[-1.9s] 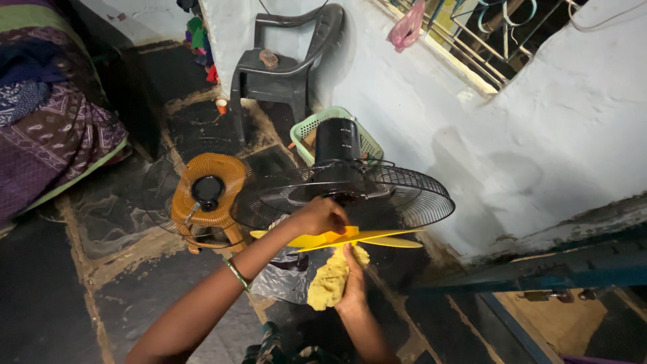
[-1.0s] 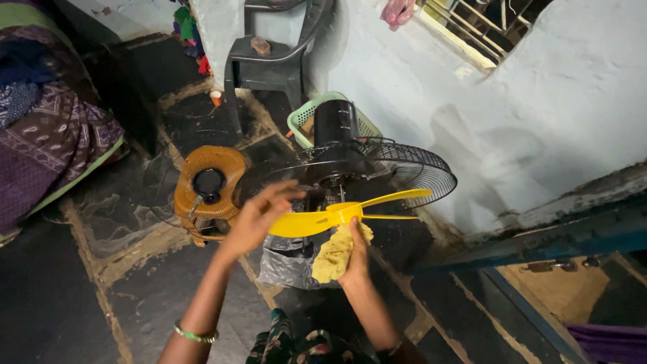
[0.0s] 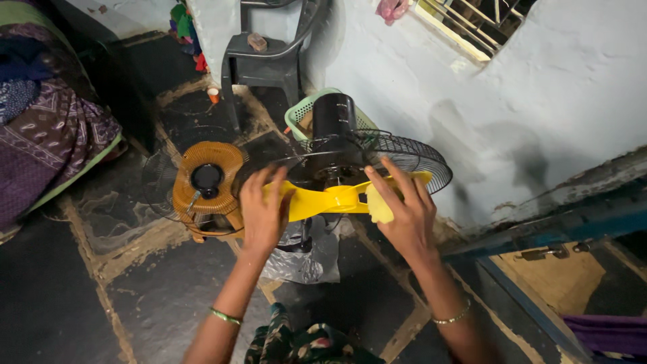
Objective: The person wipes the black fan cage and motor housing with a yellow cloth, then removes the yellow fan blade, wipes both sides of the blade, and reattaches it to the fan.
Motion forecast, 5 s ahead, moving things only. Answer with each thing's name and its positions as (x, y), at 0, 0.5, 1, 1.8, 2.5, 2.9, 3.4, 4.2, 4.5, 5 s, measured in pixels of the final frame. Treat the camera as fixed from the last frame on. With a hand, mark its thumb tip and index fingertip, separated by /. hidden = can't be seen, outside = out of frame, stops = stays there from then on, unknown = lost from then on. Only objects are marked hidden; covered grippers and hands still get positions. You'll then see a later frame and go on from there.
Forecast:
yellow cloth: (379, 204) (415, 217) (401, 241) (369, 265) (393, 236) (362, 269) (372, 256) (374, 210) (388, 207) (368, 258)
yellow fan blade: (341, 198) (336, 197) (333, 197) (334, 197) (327, 199) (325, 197) (329, 203) (327, 201) (326, 203) (320, 200)
left hand: (285, 196)/(278, 172) (278, 204)/(256, 192) (276, 207)/(234, 197) (302, 201)/(271, 182) (248, 208)/(255, 199) (287, 210)/(274, 184) (259, 226)/(253, 229) (285, 217)/(298, 215) (305, 211)/(327, 211) (291, 219)/(295, 219)
right hand: (379, 199)/(370, 170) (411, 199)/(423, 189) (395, 224)/(429, 205) (354, 245)/(371, 214) (382, 220)/(416, 186) (347, 247)/(364, 210) (360, 235)/(369, 220) (359, 201)/(381, 163) (376, 197)/(403, 178) (352, 239)/(362, 221)

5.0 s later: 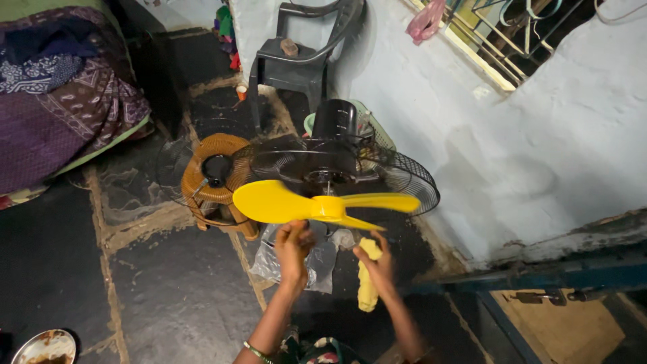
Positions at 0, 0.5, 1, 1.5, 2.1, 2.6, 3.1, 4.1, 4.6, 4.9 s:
yellow cloth: (368, 273) (351, 255) (338, 249) (331, 241) (328, 231) (342, 245) (344, 231) (339, 229) (347, 246) (346, 242)
yellow fan blade: (328, 207) (330, 206) (330, 200) (332, 205) (346, 196) (357, 204) (356, 197) stops
black pedestal fan with rear cage: (331, 161) (331, 161) (331, 161) (331, 161) (337, 158) (352, 163) (346, 159) stops
left hand: (296, 221)/(300, 222) (313, 215)/(310, 214) (308, 219)/(309, 211) (301, 161)/(290, 118) (315, 166)/(321, 148) (326, 165)/(342, 150) (327, 158)/(333, 146) (301, 221)/(293, 217) (335, 204)/(335, 196) (337, 203)/(348, 212)
right hand: (355, 251)/(368, 234) (341, 229)/(348, 216) (336, 219)/(333, 218) (316, 221)/(359, 212) (359, 207)/(353, 204) (341, 219)/(380, 217) (372, 202)/(356, 199) (356, 196)/(367, 196) (352, 213)/(359, 213) (350, 207)/(353, 208)

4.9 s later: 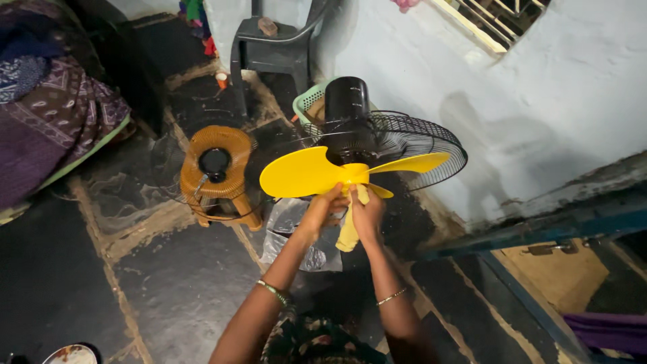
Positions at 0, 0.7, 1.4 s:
yellow cloth: (351, 222) (340, 214) (344, 221)
left hand: (338, 185)/(349, 193) (341, 175)/(343, 178) (339, 179)/(342, 184)
right hand: (352, 188)/(353, 188) (339, 189)/(347, 184) (346, 186)/(339, 188)

